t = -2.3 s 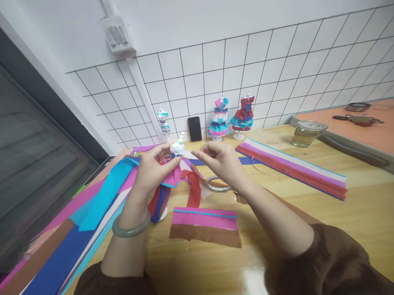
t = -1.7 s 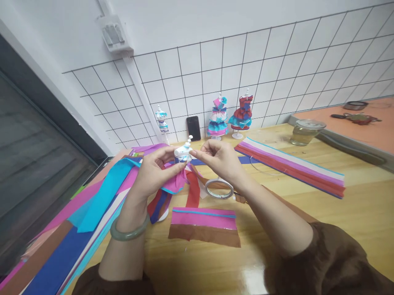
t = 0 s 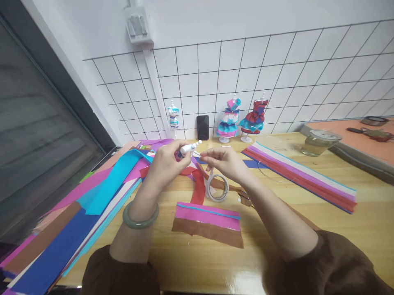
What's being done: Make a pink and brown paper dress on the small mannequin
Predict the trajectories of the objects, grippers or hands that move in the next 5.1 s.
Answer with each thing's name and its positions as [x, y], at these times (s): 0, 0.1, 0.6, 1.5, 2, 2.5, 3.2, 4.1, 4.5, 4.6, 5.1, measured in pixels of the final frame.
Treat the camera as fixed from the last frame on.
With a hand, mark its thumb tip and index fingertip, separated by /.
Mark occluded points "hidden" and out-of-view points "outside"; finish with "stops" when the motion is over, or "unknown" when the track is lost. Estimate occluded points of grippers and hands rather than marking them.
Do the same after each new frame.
small white mannequin with pink paper skirt: [185, 157] [185, 157] [185, 154] [177, 142] [179, 140] [183, 137] [172, 129] [148, 126] [139, 127] [137, 127] [138, 131]
roll of white double-sided tape: [217, 187] [216, 191] [210, 195] [213, 190] [211, 187] [207, 188] [178, 214] [167, 214] [157, 234] [149, 242] [153, 220]
pink and brown paper piece with blue stripe: [207, 224] [207, 224] [207, 224] [207, 224] [207, 224] [207, 224] [207, 224] [197, 218] [192, 188] [191, 191] [212, 173]
red paper strip: [198, 187] [198, 187] [198, 187] [198, 187] [198, 187] [198, 187] [183, 190] [193, 167] [202, 164] [200, 167] [224, 148]
left hand: [190, 153]/[194, 146] [190, 154]/[194, 146] [188, 149]/[183, 139] [181, 142]/[179, 129] [179, 141]/[173, 128] [181, 141]/[174, 126] [159, 140]/[142, 118] [130, 133]/[107, 109] [125, 133]/[98, 107] [125, 133]/[97, 107] [131, 132]/[103, 107]
right hand: [202, 159]/[199, 156] [203, 158]/[200, 149] [201, 163]/[198, 145] [213, 142]/[195, 156] [199, 159]/[196, 169] [212, 148]/[203, 154] [198, 188]/[184, 182] [199, 185]/[190, 184] [208, 163]/[202, 160] [209, 161]/[203, 158] [231, 146]/[231, 139]

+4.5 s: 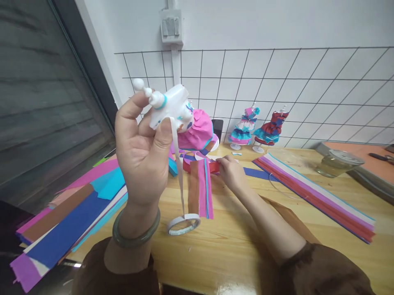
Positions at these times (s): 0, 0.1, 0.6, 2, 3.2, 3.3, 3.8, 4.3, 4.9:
small white mannequin with pink paper skirt: [187, 120] [185, 121] [184, 124] [230, 152] [224, 153] stops
roll of white double-sided tape: [183, 224] [177, 230] [180, 210] [209, 222] stops
pink and brown paper piece with blue stripe: [201, 188] [199, 191] [221, 177] [235, 184] stops
red paper strip: [212, 167] [211, 170] [236, 154] [253, 161] hidden hidden hidden hidden hidden
left hand: [173, 124]/[158, 97] [173, 124]/[157, 97] [177, 124]/[161, 98] [228, 156]/[228, 136] [226, 162]/[229, 139] [226, 162]/[230, 139] [227, 164]/[230, 138] stops
right hand: [220, 166]/[213, 162] [221, 165]/[214, 161] [245, 153]/[245, 146] [240, 156]/[237, 156] [234, 157]/[231, 157] [234, 157]/[231, 158] stops

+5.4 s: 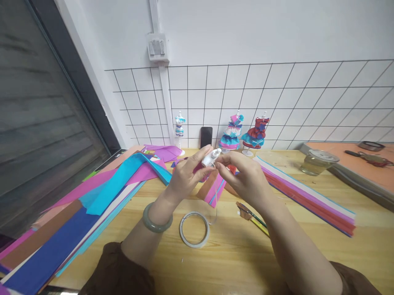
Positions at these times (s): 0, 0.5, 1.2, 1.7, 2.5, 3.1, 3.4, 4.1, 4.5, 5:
small white mannequin with pink paper skirt: [209, 162] [208, 171] [210, 179] [220, 188] [206, 174] [212, 167] [212, 166] [211, 164] [206, 161] [192, 153]
left hand: [212, 172]/[210, 146] [209, 166]/[204, 141] [203, 164]/[201, 139] [218, 176]/[216, 145] [208, 167]/[198, 136] [193, 156]/[190, 132] [206, 167]/[207, 140] [200, 160]/[199, 147] [203, 163]/[208, 147] [191, 158]/[198, 141]
right hand: [219, 165]/[216, 166] [220, 161]/[218, 165] [227, 152]/[226, 155] unknown

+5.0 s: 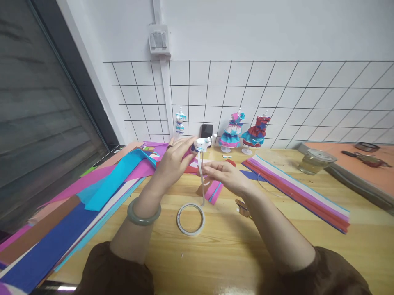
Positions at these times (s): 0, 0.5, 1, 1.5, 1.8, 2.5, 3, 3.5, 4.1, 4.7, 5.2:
small white mannequin with pink paper skirt: [195, 149] [185, 152] [184, 150] [185, 151] [186, 148] [189, 149] [194, 152] [199, 152] [198, 149] [194, 147] [193, 146]
yellow-handled thread snips: [244, 209] [244, 209] [244, 209] [244, 209] [244, 209] [256, 221] [254, 197] [248, 188] hidden [222, 163] [213, 161]
left hand: [193, 154]/[201, 137] [183, 156]/[192, 146] [181, 155]/[195, 146] [182, 156]/[196, 146] [181, 155]/[195, 144] [185, 156]/[197, 145] [188, 159]/[202, 148] [190, 160]/[207, 147] [189, 158]/[210, 145] [186, 155]/[206, 143] [187, 156]/[205, 143]
right hand: [205, 168]/[199, 170] [205, 177]/[206, 187] [203, 180]/[197, 175] [208, 180]/[204, 172] [234, 174]/[229, 171] [253, 218]/[257, 227] [255, 193]/[241, 194] unknown

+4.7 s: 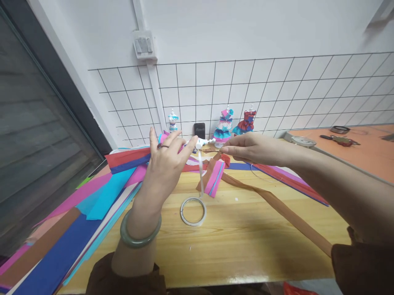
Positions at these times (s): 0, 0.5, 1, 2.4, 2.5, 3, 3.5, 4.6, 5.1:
small white mannequin with pink paper skirt: [190, 144] [189, 144] [188, 144] [189, 146] [189, 146] [193, 150] [196, 159] [199, 158] [193, 158]
yellow-handled thread snips: hidden hidden hidden hidden hidden hidden [228, 157] [228, 162] [242, 171]
left hand: [183, 153]/[200, 140] [184, 153]/[199, 140] [182, 153]/[199, 139] [184, 154]/[200, 142] [183, 154]/[200, 141] [189, 158]/[199, 142] [197, 166]/[205, 148] [196, 165]/[205, 151] [194, 163]/[201, 155]
right hand: [222, 151]/[231, 162] [214, 150]/[225, 160] [218, 147]/[225, 158] [218, 153]/[223, 158] [217, 152]/[223, 159] [228, 159]/[230, 162] [239, 161]/[241, 172] [209, 174]/[216, 177] [223, 181]/[230, 184]

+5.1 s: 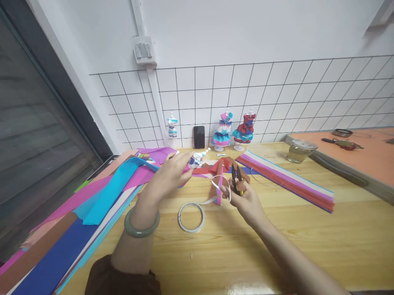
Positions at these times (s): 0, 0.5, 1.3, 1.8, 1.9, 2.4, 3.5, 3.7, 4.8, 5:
small white mannequin with pink paper skirt: [191, 162] [181, 161] [178, 164] stops
yellow-handled thread snips: [237, 180] [254, 205] [248, 205] [249, 199] [249, 197] [249, 195] [223, 224] [225, 222] [231, 214] [231, 213]
left hand: [192, 168]/[199, 160] [183, 157]/[181, 144] [180, 162]/[176, 141] [225, 178]/[225, 187] [232, 183]/[231, 197] [233, 187]/[233, 189] [229, 214]/[225, 213] [224, 198]/[222, 201] [223, 205]/[223, 204] [220, 185]/[217, 185]
right hand: [221, 187]/[229, 190] [238, 213]/[246, 214] [232, 216]/[240, 216] [237, 205]/[239, 203] [236, 204]/[238, 203] [236, 200]/[240, 204] [223, 228]/[212, 222] [225, 226]/[213, 220] [223, 222]/[219, 220] [223, 221]/[220, 219]

